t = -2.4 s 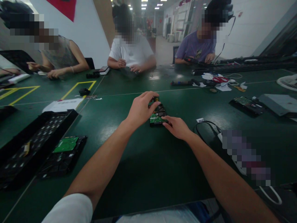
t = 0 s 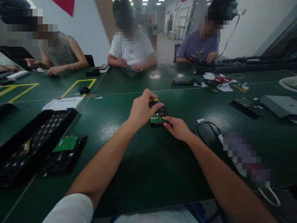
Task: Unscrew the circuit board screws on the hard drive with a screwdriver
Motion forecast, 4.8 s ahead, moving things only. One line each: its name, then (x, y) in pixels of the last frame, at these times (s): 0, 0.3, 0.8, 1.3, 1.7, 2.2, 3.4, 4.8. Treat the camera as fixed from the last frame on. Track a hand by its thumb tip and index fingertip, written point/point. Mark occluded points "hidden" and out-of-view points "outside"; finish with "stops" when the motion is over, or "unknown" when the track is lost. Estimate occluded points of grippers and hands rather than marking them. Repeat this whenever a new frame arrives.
left hand: (162, 104)/(155, 99) (160, 104)/(159, 100) (158, 103)/(159, 99) (160, 104)/(159, 100) (156, 101)/(160, 99) (160, 103)/(156, 99) stops

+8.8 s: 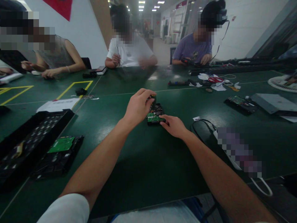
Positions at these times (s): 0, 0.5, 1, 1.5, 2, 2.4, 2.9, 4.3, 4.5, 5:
left hand: (152, 99)/(156, 96) (155, 100)/(154, 97) (156, 100)/(153, 97) (153, 99)/(156, 96) (156, 101)/(153, 97) (154, 99)/(157, 96) (159, 101)/(154, 98) (155, 101)/(157, 97) stops

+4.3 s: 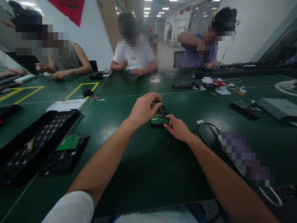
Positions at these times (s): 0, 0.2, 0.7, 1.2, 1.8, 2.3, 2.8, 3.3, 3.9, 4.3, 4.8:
left hand: (159, 103)/(161, 99) (160, 103)/(161, 100) (160, 104)/(160, 99) (160, 104)/(160, 99) (160, 104)/(160, 100) (161, 102)/(159, 101) (159, 102)/(162, 99) (162, 99)/(159, 100) (156, 98)/(159, 100) (154, 96)/(158, 99) (159, 98)/(161, 100)
right hand: (166, 124)/(166, 117) (166, 124)/(166, 118) (165, 125)/(165, 118) (165, 125)/(165, 118) (165, 121)/(166, 116) (166, 117)/(168, 121) (166, 117)/(170, 121) stops

